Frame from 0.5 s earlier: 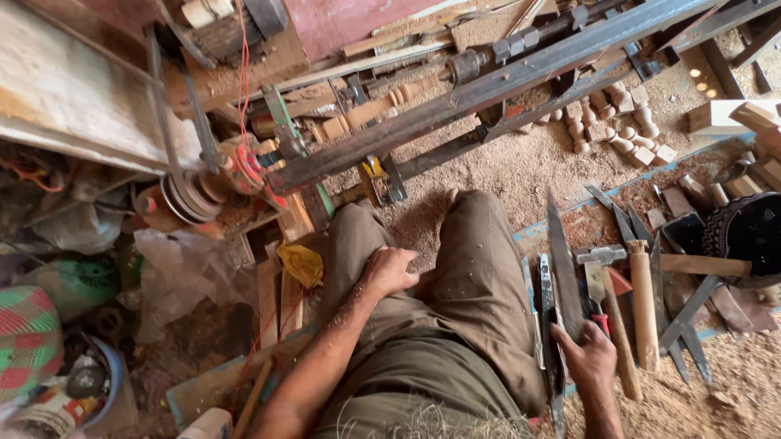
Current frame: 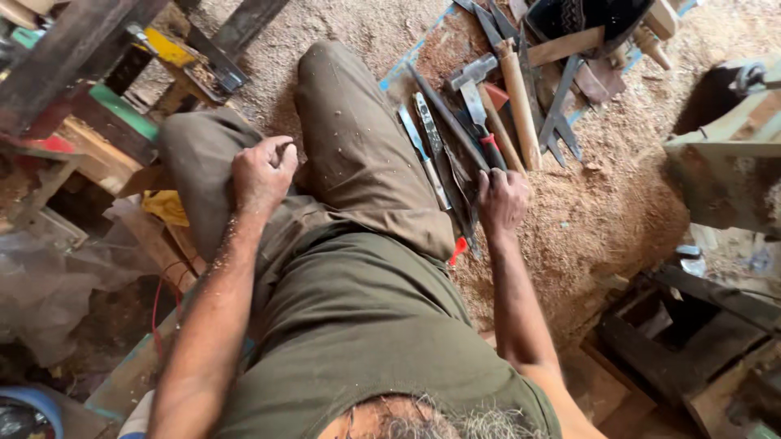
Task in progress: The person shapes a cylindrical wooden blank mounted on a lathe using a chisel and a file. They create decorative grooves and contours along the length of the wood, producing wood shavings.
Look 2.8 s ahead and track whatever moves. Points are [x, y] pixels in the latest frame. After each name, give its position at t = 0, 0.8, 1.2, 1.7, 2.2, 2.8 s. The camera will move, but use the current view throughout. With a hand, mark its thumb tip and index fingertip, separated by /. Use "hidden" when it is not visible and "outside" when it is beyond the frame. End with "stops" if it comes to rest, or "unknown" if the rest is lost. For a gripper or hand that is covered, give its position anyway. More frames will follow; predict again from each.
long dark pointed file: [454, 124] [336, 80] stops
slim bluish steel chisel: [422, 156] [408, 123] [379, 73] [132, 56] [135, 31] outside
left hand: [292, 145]/[288, 138] [274, 112]/[264, 93] [185, 111]/[143, 82] [63, 32]/outside [56, 11]/outside outside
right hand: [479, 166]/[491, 166] [411, 166]/[413, 139] [374, 123]/[370, 77] [87, 70]/[62, 6] [104, 45]/outside outside

